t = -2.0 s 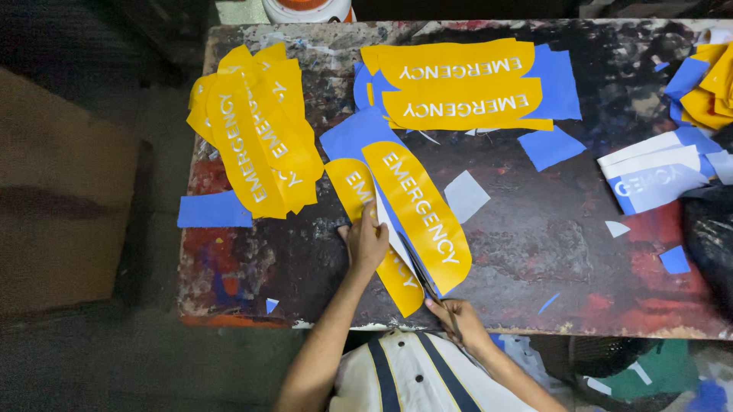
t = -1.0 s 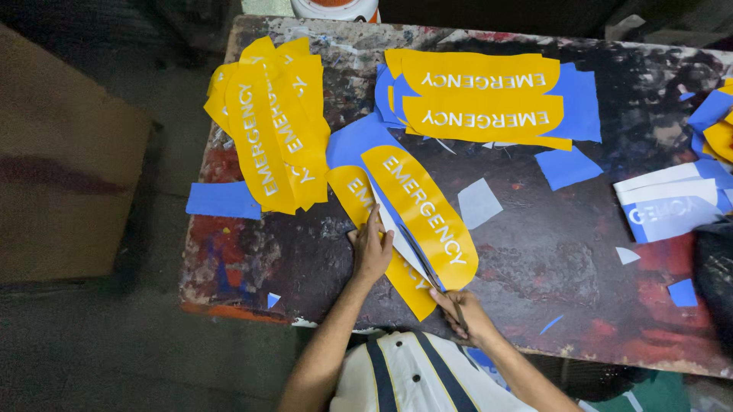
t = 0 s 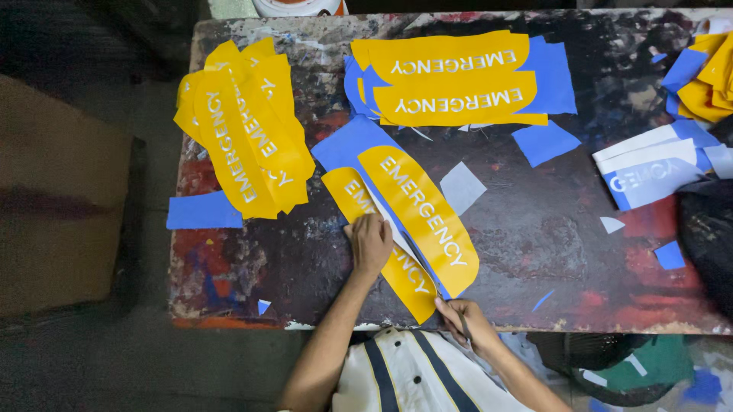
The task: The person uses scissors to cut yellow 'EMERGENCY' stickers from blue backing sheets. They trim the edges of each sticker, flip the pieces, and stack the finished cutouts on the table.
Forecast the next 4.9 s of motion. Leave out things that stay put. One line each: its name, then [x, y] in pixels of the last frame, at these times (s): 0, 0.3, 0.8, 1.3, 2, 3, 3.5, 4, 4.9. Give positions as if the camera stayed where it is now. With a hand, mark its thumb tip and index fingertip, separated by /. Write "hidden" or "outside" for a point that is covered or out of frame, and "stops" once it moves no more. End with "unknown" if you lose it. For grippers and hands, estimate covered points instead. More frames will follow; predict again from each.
large metal scissors: [443, 300] [443, 286] [442, 283] [481, 297] [457, 333] [437, 310] [433, 302] [435, 302] [425, 285]
yellow EMERGENCY sticker: [380, 245] [379, 243] [379, 243] [383, 249] [396, 267] stops
yellow EMERGENCY sticker on blue backing sheet: [421, 215] [419, 212] [418, 209] [423, 223] [445, 247] [441, 244] stops
left hand: [387, 221]/[381, 223] [384, 222]/[378, 223] [383, 222]/[378, 222] [389, 231]/[383, 227] [404, 247]/[406, 227] [400, 250]/[400, 232] stops
right hand: [439, 301]/[452, 324] [437, 289]/[451, 311] [437, 289]/[453, 310] [492, 309]/[501, 336] [462, 344]/[467, 370] [437, 308]/[436, 337] [431, 306]/[440, 335] [429, 306]/[441, 334] [421, 287]/[437, 313]

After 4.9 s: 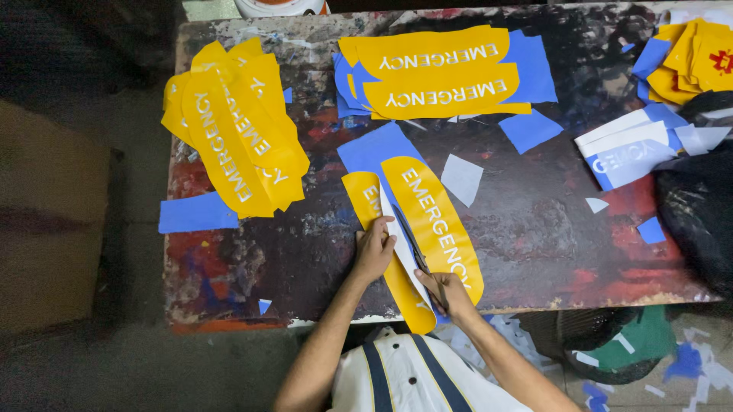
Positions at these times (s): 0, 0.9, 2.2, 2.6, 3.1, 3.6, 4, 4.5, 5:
large metal scissors: [423, 268] [416, 251] [426, 240] [466, 288] [531, 227] stops
yellow EMERGENCY sticker: [388, 252] [387, 248] [394, 247] [396, 252] [400, 252] [398, 254] [399, 251] [385, 214] [368, 209]
yellow EMERGENCY sticker on blue backing sheet: [434, 227] [431, 223] [443, 227] [437, 232] [442, 230] [439, 231] [438, 231] [452, 235] [410, 264]
left hand: [394, 238]/[393, 220] [391, 238]/[388, 220] [400, 243]/[398, 222] [397, 237]/[391, 217] [393, 252]/[379, 230] [394, 272]/[373, 253] [405, 260]/[383, 238] [373, 205]/[379, 187] [357, 201]/[358, 179]
right hand: [419, 272]/[436, 296] [408, 252]/[422, 276] [414, 248]/[428, 270] [472, 294]/[485, 316] [517, 251]/[535, 254] [439, 234]/[461, 216] [445, 227]/[457, 230] [453, 262]/[451, 261] [404, 296]/[392, 302]

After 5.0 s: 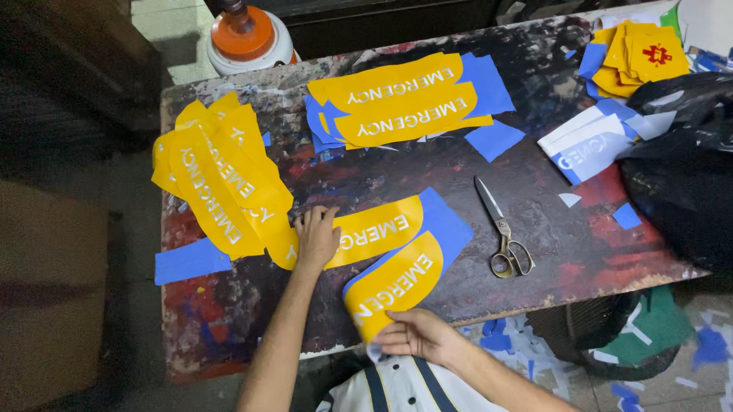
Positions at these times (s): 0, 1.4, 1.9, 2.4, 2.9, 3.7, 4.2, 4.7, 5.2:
large metal scissors: [504, 229] [508, 226] [514, 226] [513, 275] [458, 311] [442, 274] [440, 273] [514, 278] [506, 272]
yellow EMERGENCY sticker: [348, 235] [373, 243] [368, 243] [361, 246] [357, 248] [353, 247] [352, 247] [363, 228] [414, 135]
yellow EMERGENCY sticker on blue backing sheet: [396, 282] [392, 303] stops
left hand: [337, 228]/[335, 207] [384, 271]/[371, 249] [443, 238]/[441, 224] [433, 236]/[430, 230] [426, 238]/[419, 220] [422, 234]/[417, 222] [422, 234]/[417, 223] [379, 178]/[380, 177] [350, 185]/[362, 179]
right hand: [393, 314]/[383, 322] [489, 260]/[504, 249] [510, 257]/[521, 251] [493, 308]/[495, 309] [469, 328]/[457, 351] [443, 290]/[440, 313] [435, 290]/[437, 311] [508, 293]/[504, 310] [501, 290]/[499, 307]

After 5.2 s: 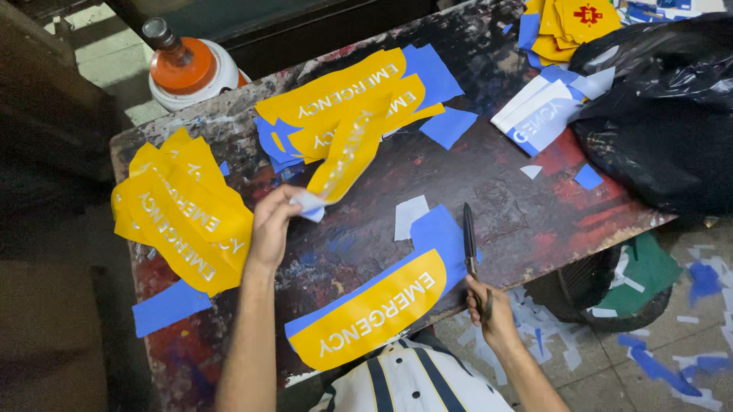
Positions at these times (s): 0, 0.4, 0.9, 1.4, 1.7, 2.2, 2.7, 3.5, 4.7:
large metal scissors: [471, 261] [457, 257] [449, 260] [449, 261] [442, 261] [430, 273] [399, 278] [384, 266] [489, 234]
yellow EMERGENCY sticker: [349, 147] [313, 251] [306, 258] [303, 254] [305, 252] [299, 255] [308, 263] [302, 266] [305, 261]
left hand: [296, 208]/[307, 200] [258, 300]/[262, 295] [369, 214]/[345, 193] [367, 248]/[368, 224] [373, 240]/[362, 233] [349, 237]/[342, 229] [365, 241]/[357, 227] [365, 243]/[363, 238] [280, 287]/[251, 267]
right hand: [471, 279]/[472, 295] [458, 274]/[461, 290] [451, 280]/[455, 295] [450, 281]/[456, 297] [444, 281]/[449, 297] [436, 295]/[444, 312] [405, 292]/[413, 315] [384, 276]/[393, 301] [485, 253]/[499, 263]

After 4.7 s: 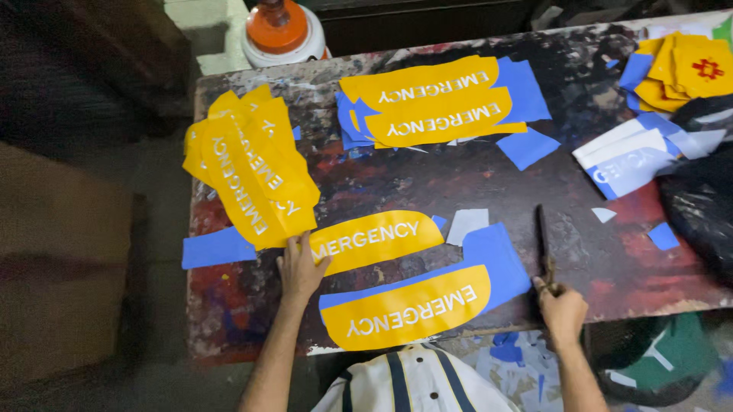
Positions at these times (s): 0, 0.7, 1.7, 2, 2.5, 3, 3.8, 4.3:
yellow EMERGENCY sticker: [366, 239] [230, 180] [240, 170] stops
yellow EMERGENCY sticker on blue backing sheet: [409, 309] [409, 309] [403, 303] [402, 282] [416, 232] [415, 237] [412, 245] [409, 252]
left hand: [330, 258]/[307, 232] [231, 190]/[229, 187] [341, 298]/[335, 296] [339, 295]/[337, 289] [409, 311]/[411, 316] [423, 291]/[415, 263] [430, 253]/[428, 236] [429, 245]/[422, 229]
right hand: [537, 278]/[548, 292] [538, 277]/[554, 276] [481, 279]/[515, 254] [473, 238]/[485, 232] [435, 232]/[450, 221] [437, 277]/[445, 267] [434, 274]/[445, 260] [425, 295]/[415, 276]

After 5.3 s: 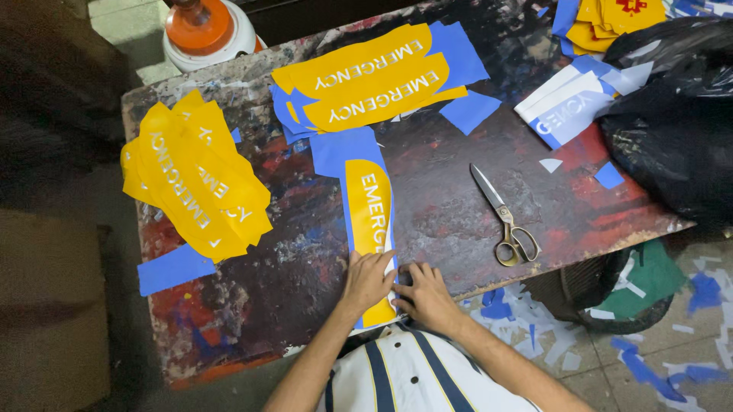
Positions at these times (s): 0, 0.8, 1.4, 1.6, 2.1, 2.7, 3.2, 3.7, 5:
large metal scissors: [505, 215] [503, 215] [489, 237] [473, 261] [453, 325] [437, 317] [437, 317] [434, 314] [422, 309]
yellow EMERGENCY sticker on blue backing sheet: [371, 238] [365, 227] stops
left hand: [394, 271]/[393, 249] [415, 260]/[403, 231] [406, 266]/[407, 255] [407, 277]/[406, 256] [402, 276]/[402, 251] [402, 277]/[399, 249] [402, 277]/[397, 248] [405, 264]/[394, 251] [394, 245]/[385, 239]
right hand: [395, 306]/[391, 287] [501, 246]/[511, 230] [483, 263]/[487, 263] [468, 289]/[473, 291] [464, 344]/[474, 364] [438, 331]/[450, 352] [436, 330]/[447, 352] [434, 332]/[447, 352] [423, 320]/[435, 344]

